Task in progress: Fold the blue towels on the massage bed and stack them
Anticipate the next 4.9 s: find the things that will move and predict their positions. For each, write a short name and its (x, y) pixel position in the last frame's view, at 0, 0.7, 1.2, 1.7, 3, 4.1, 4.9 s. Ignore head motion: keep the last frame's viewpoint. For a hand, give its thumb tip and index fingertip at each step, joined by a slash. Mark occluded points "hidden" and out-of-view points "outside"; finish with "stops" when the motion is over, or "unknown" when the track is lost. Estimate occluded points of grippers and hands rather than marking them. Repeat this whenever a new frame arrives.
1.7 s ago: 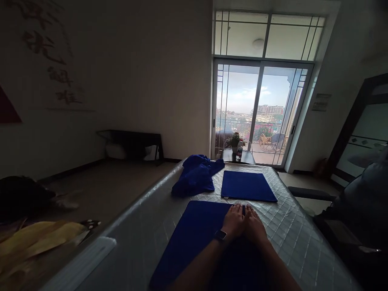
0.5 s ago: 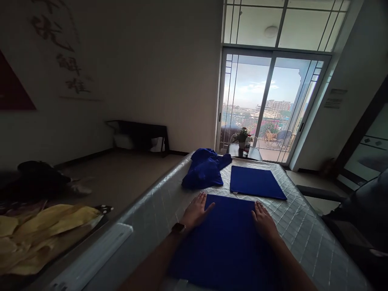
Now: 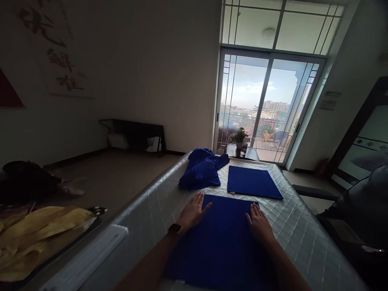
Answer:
left hand: (211, 203)/(204, 195) (237, 216)/(232, 203) (242, 219)/(236, 207) (213, 211)/(205, 200) (210, 210)/(204, 200) (208, 225)/(203, 211) (203, 225)/(199, 211)
right hand: (247, 215)/(251, 206) (248, 215)/(251, 206) (248, 216)/(252, 206) (248, 215)/(252, 206) (251, 226)/(254, 214) (251, 227)/(254, 215) (250, 240)/(251, 226)

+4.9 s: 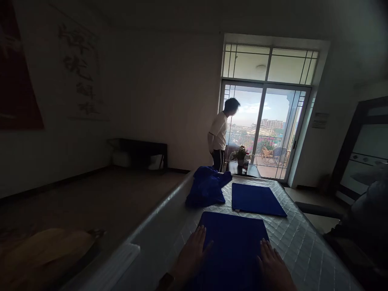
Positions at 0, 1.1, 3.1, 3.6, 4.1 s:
left hand: (211, 243)/(206, 229) (227, 257)/(223, 239) unknown
right hand: (257, 259)/(257, 245) (260, 266)/(261, 250) outside/(262, 281) outside/(265, 280) outside/(263, 282)

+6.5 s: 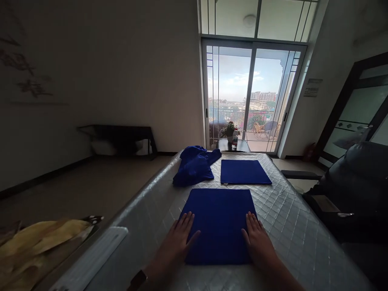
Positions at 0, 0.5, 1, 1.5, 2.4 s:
left hand: (200, 233)/(195, 216) (200, 235)/(194, 216) (253, 221)/(250, 204) (212, 209)/(208, 199) (196, 203)/(190, 196)
right hand: (243, 230)/(246, 216) (240, 211)/(244, 201) (243, 215)/(243, 202) (243, 212)/(245, 202) (239, 197)/(243, 190)

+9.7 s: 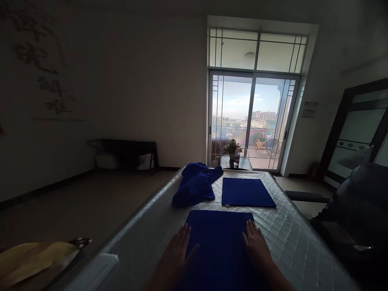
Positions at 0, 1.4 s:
left hand: (197, 248)/(191, 229) (200, 226)/(192, 217)
right hand: (244, 235)/(247, 223) (243, 226)/(245, 214)

